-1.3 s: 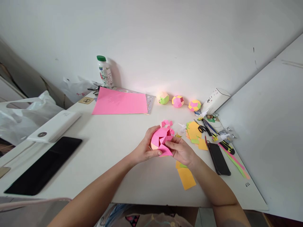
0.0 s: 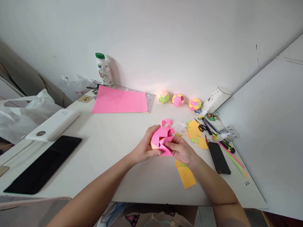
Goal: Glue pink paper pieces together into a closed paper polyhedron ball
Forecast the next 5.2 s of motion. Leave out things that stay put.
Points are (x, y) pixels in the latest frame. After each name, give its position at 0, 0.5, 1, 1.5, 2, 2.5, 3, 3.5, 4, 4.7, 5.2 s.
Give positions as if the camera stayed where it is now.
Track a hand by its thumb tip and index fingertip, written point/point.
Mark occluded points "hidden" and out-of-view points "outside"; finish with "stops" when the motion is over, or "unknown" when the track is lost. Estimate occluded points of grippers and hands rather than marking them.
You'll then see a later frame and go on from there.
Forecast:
left hand: (162, 153)/(161, 126) (162, 154)/(161, 126) (162, 155)/(162, 127) (162, 154)/(162, 127) (162, 154)/(162, 127) (163, 155)/(162, 126) (163, 158)/(163, 127) (162, 157)/(161, 125) (162, 157)/(161, 125) (163, 158)/(162, 126) (164, 159)/(164, 129)
right hand: (166, 142)/(164, 141) (166, 142)/(164, 141) (165, 144)/(163, 143) (164, 143)/(164, 143) (163, 144)/(161, 144) (165, 141)/(165, 142) (164, 143)/(163, 140) (166, 142)/(168, 141) (166, 142)/(169, 139) (166, 143)/(169, 141) (165, 143)/(171, 136)

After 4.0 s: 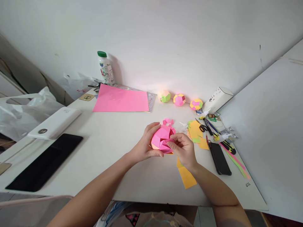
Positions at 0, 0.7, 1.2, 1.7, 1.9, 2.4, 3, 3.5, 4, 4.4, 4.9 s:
left hand: (164, 157)/(162, 125) (164, 158)/(164, 126) (165, 159)/(165, 129) (166, 157)/(166, 132) (166, 157)/(166, 132) (167, 157)/(168, 134) (167, 156)/(167, 133) (167, 156)/(166, 133) (167, 153)/(165, 133) (167, 154)/(161, 129) (168, 155)/(166, 135)
right hand: (167, 142)/(170, 139) (168, 143)/(170, 141) (167, 143)/(172, 136) (166, 141)/(169, 136) (165, 140)/(168, 138) (165, 139)/(170, 139) (165, 138)/(169, 138) (164, 140)/(168, 137) (166, 136)/(167, 134) (166, 143)/(166, 139) (166, 145)/(165, 146)

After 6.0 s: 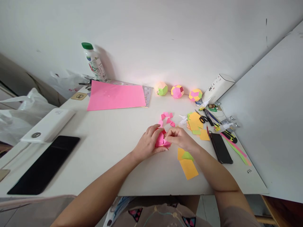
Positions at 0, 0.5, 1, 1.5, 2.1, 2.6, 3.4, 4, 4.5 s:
left hand: (169, 150)/(165, 129) (167, 150)/(165, 130) (167, 150)/(165, 131) (168, 151)/(165, 131) (167, 151)/(165, 131) (167, 151)/(166, 131) (166, 146)/(165, 132) stops

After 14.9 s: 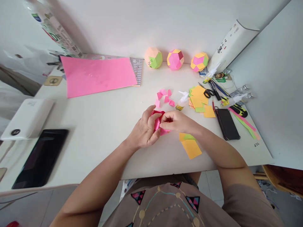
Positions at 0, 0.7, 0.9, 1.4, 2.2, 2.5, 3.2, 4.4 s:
left hand: (161, 129)/(164, 116) (165, 133)/(162, 115) (167, 136)/(162, 115) (167, 133)/(162, 114) (165, 130)/(161, 113) (165, 130)/(162, 113) (167, 136)/(162, 113) (167, 132)/(159, 106)
right hand: (162, 126)/(164, 128) (161, 126)/(162, 127) (161, 126)/(163, 123) (159, 123)/(162, 125) (160, 121)/(160, 128) (162, 122)/(162, 121) (163, 122)/(166, 125) (159, 115)/(161, 121)

